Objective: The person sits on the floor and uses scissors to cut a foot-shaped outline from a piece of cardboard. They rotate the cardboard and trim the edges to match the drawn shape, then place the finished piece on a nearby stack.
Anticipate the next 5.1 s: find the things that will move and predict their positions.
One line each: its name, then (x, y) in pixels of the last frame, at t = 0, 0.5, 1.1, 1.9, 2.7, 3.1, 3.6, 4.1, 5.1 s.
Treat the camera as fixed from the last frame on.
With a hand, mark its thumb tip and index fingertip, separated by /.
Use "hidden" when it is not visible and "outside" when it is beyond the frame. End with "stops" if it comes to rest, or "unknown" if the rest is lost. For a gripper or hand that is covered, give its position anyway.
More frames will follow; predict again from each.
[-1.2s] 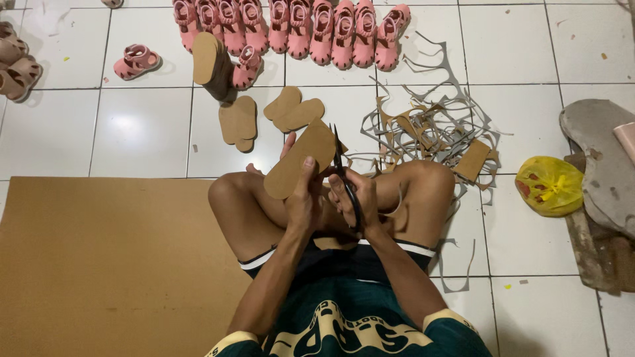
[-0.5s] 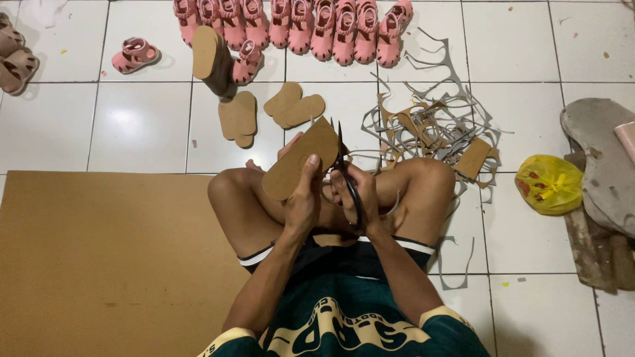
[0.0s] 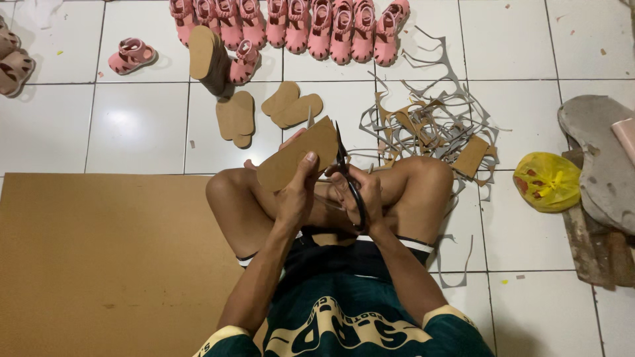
foot-shaped brown cardboard piece: (299, 156) (300, 155) (296, 156) (289, 152) (290, 153) (291, 155) (290, 151) (291, 146) (289, 141)
left hand: (310, 155)/(303, 132) (314, 154)/(306, 135) (309, 156)/(304, 137) (308, 153)/(314, 150) (309, 156)/(313, 156) (312, 159)/(317, 156) (307, 159)/(310, 157) (310, 154)/(310, 149) (308, 154)/(308, 150)

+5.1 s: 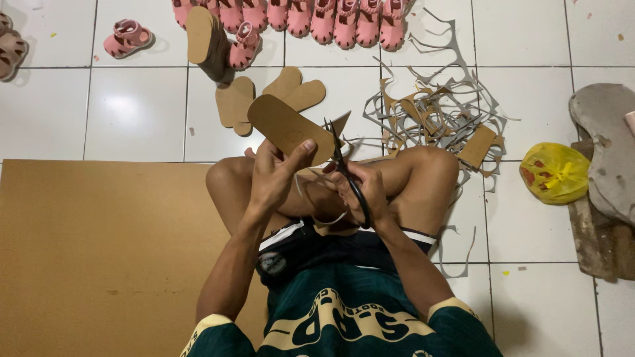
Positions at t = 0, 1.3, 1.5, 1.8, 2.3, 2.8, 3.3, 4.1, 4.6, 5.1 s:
foot-shaped brown cardboard piece: (291, 130) (291, 127) (291, 127) (291, 128) (291, 129) (285, 133) (308, 170) (322, 146) (319, 160) (303, 103)
black scissors: (342, 169) (343, 175) (343, 175) (344, 177) (345, 179) (364, 172) (372, 172) (357, 164) (387, 161) (404, 192)
left hand: (310, 144)/(310, 139) (308, 146)/(305, 139) (309, 146)/(304, 139) (308, 148)/(305, 139) (308, 150)/(304, 140) (304, 149)/(300, 140) (324, 167)/(313, 162) (314, 164)/(303, 137) (298, 143)/(337, 142) (273, 82)/(324, 87)
right hand: (334, 176)/(327, 173) (333, 184)/(334, 181) (333, 183)/(336, 181) (333, 185)/(337, 182) (336, 187)/(338, 187) (348, 179)/(348, 174) (357, 183)/(350, 169) (334, 172)/(339, 154) (362, 166)/(365, 151) (386, 192)/(387, 183)

